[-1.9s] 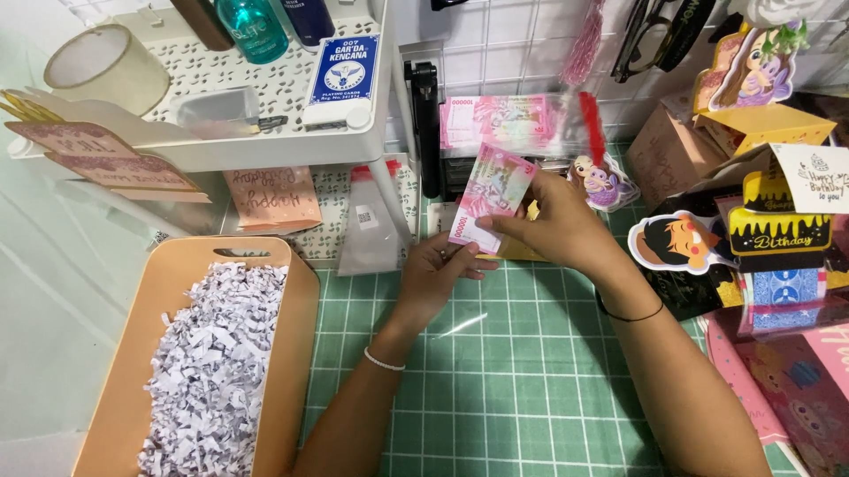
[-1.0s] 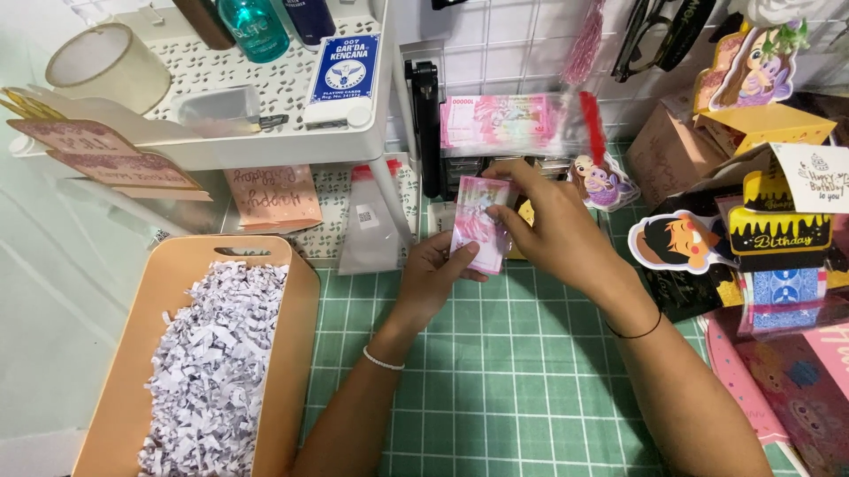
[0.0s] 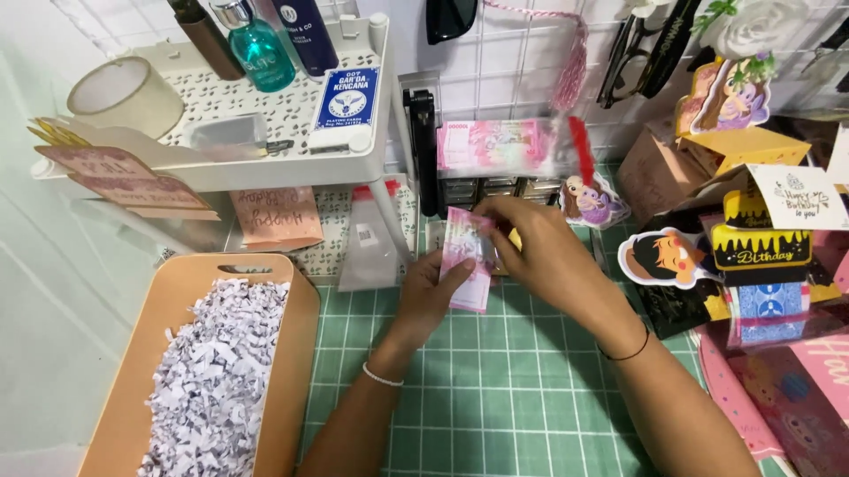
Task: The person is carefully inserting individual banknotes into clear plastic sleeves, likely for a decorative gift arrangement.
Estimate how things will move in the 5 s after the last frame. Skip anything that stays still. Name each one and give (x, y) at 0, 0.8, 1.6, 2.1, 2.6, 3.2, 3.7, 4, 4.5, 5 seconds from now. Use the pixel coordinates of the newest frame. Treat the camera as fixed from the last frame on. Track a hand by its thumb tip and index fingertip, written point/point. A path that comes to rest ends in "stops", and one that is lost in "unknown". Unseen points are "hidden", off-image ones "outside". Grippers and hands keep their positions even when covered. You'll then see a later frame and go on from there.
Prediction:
pink banknote: (468, 260) (470, 269) (472, 276) (477, 279) (478, 288) (476, 285) (479, 282) (479, 286) (482, 288) (487, 285)
clear plastic sleeve with red strip: (467, 281) (468, 287) (471, 291) (476, 292) (478, 295) (476, 291) (479, 288) (479, 289) (482, 289) (487, 286)
left hand: (479, 258)/(479, 260) (477, 259)/(481, 256) (478, 261)/(484, 256) (475, 268)/(478, 260) (470, 269)/(472, 263) (484, 267)/(482, 257) (486, 268)/(485, 257) (485, 269)/(484, 259) (488, 270)/(490, 260) (492, 277)/(495, 268)
right hand: (491, 237)/(472, 215) (494, 232)/(478, 219) (489, 242)/(485, 249) (487, 240)/(482, 244) (487, 245)/(486, 252) (488, 252)/(483, 249) (486, 246)/(479, 243) (488, 247)/(479, 245) (491, 247)/(489, 250) (504, 250)/(503, 253)

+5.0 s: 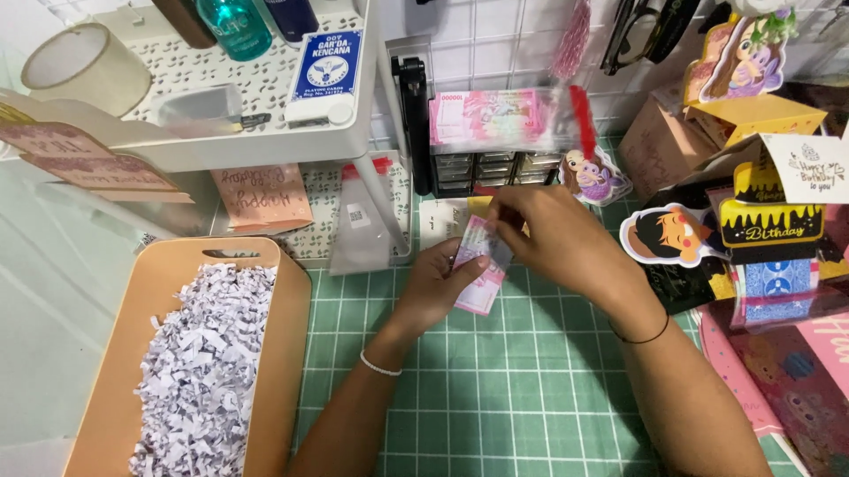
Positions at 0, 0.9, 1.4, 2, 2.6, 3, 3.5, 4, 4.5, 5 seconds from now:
left hand: (487, 257)/(491, 248) (488, 266)/(496, 263) (489, 265)/(497, 258) (490, 265)/(495, 259) (488, 266)/(496, 262) (487, 264)/(496, 257) (487, 264)/(493, 259) (489, 263)/(491, 267) (498, 267)/(495, 274) (498, 266)/(497, 271)
right hand: (500, 230)/(499, 233) (494, 234)/(497, 237) (485, 240)/(494, 239) (487, 233)/(490, 233) (490, 231)/(486, 229) (486, 226)/(479, 225) (492, 229)/(479, 218) (496, 232)/(487, 216) (488, 234)/(483, 221) (486, 230)/(478, 220)

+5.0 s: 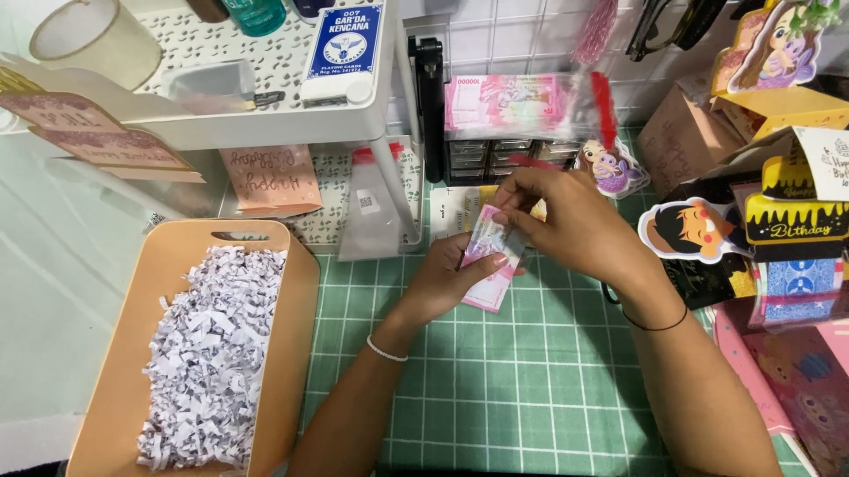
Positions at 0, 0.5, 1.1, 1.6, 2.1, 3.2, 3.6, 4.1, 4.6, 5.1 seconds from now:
pink banknote: (492, 258) (491, 259) (490, 260) (489, 261) (487, 258) (483, 252) (480, 257) (481, 265) (487, 271) (473, 277)
clear plastic sleeve with red strip: (496, 250) (495, 251) (494, 248) (493, 248) (491, 243) (480, 230) (481, 234) (483, 244) (487, 250) (478, 255)
left hand: (514, 256)/(512, 262) (513, 254)/(512, 261) (515, 248)/(513, 262) (517, 248)/(511, 262) (498, 244)/(500, 247) (486, 231)/(488, 224) (486, 231)/(485, 219) (486, 242)/(474, 197) (489, 253)/(471, 183) (482, 251)/(469, 185)
right hand: (503, 219)/(495, 208) (503, 225)/(494, 205) (509, 224)/(494, 203) (509, 223)/(497, 194) (511, 222)/(495, 188) (514, 209)/(505, 177) (499, 184)/(493, 165) (496, 214)/(486, 177) (498, 221)/(488, 187) (490, 223)/(486, 203)

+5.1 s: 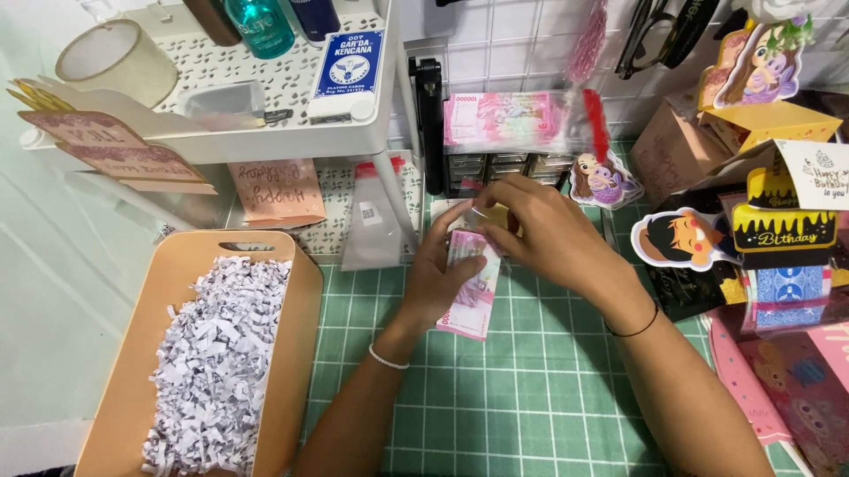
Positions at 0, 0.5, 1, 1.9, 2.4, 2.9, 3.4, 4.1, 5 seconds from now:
pink banknote: (471, 285) (471, 288) (471, 293) (478, 292) (478, 297) (476, 292) (479, 292) (478, 285) (479, 267)
clear plastic sleeve with red strip: (475, 264) (475, 268) (475, 273) (480, 273) (482, 275) (481, 272) (481, 272) (481, 265) (484, 243)
left hand: (479, 259)/(466, 197) (481, 263)/(468, 200) (484, 269)/(473, 208) (487, 267)/(476, 215) (480, 258)/(471, 209) (492, 258)/(488, 223) (493, 258)/(487, 230) (489, 250)/(490, 249) (492, 260)/(489, 239)
right hand: (486, 232)/(482, 213) (490, 232)/(488, 213) (494, 235)/(496, 213) (494, 230)/(496, 221) (493, 238)/(501, 225) (495, 238)/(506, 229) (489, 241)/(496, 236) (493, 237)/(493, 235) (497, 210)/(496, 189)

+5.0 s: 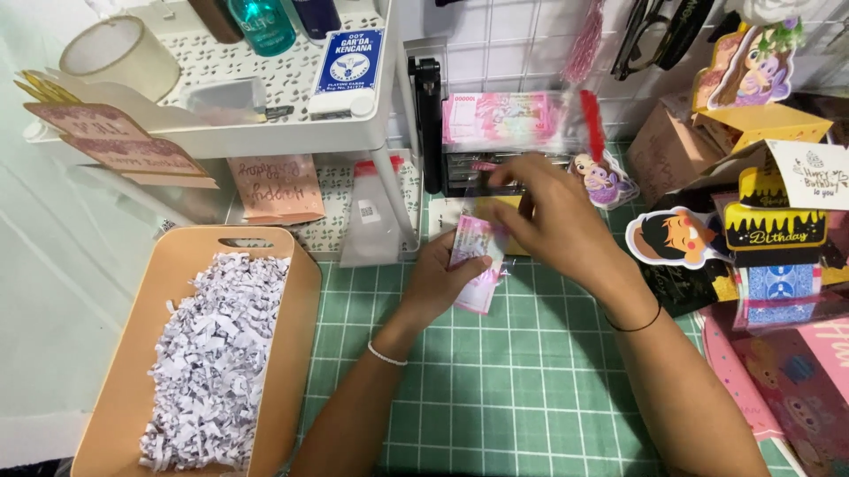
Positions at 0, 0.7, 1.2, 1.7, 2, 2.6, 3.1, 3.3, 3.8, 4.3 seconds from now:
pink banknote: (476, 265) (486, 232) (471, 220) (478, 124) (475, 120) (470, 119) hidden hidden hidden hidden
clear plastic sleeve with red strip: (482, 241) (503, 210) (496, 204) (501, 123) (489, 120) (485, 118) hidden hidden hidden hidden
stack of sleeved pink banknotes: (512, 119) (512, 119) (512, 119) (512, 119) (512, 119) (476, 127) (473, 123) (471, 124) (470, 129) (475, 132)
left hand: (489, 258)/(487, 238) (485, 257)/(482, 241) (450, 220)/(484, 225) (479, 254)/(498, 240) (483, 254)/(500, 242) (489, 259)/(505, 249) (496, 266)/(507, 252) stops
right hand: (495, 207)/(493, 187) (564, 196)/(537, 175) (513, 203)/(501, 193) (537, 84)/(519, 93) (512, 117)/(507, 117) (501, 177)/(489, 98) (493, 176)/(493, 98) (489, 172)/(489, 98) (494, 175)/(493, 105) (504, 176)/(500, 111)

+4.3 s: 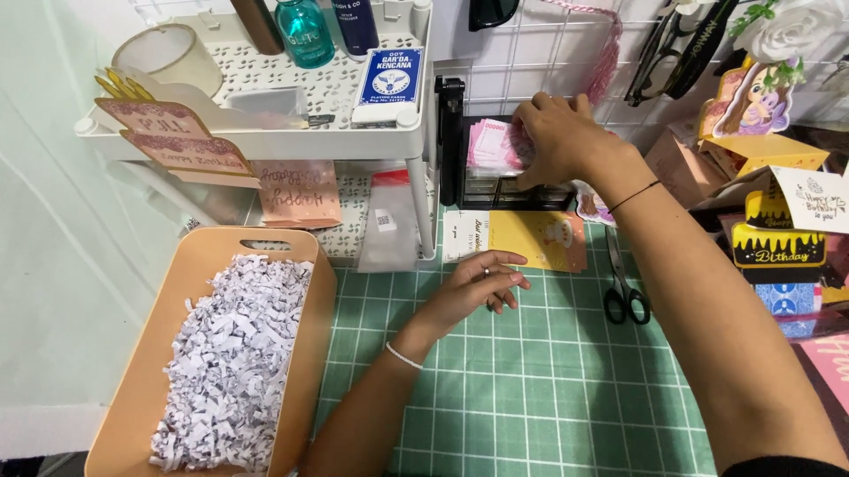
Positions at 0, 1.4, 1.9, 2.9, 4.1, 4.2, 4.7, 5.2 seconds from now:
stack of sleeved pink banknotes: (505, 146) (516, 128) (518, 126) (508, 315) (488, 258) (490, 254) (506, 242) (509, 251)
left hand: (519, 277)/(526, 263) (520, 277)/(526, 262) (517, 276)/(528, 265) (458, 265)/(486, 292) (505, 287)/(512, 254) (512, 281)/(523, 252) (530, 264)/(489, 229) (556, 312)/(539, 243)
right hand: (524, 190)/(522, 129) (524, 172)/(528, 112) (522, 168)/(525, 110) (545, 326)/(488, 293) (570, 267)/(546, 206) (541, 275)/(547, 205) (490, 344)/(512, 226) (513, 297)/(519, 225)

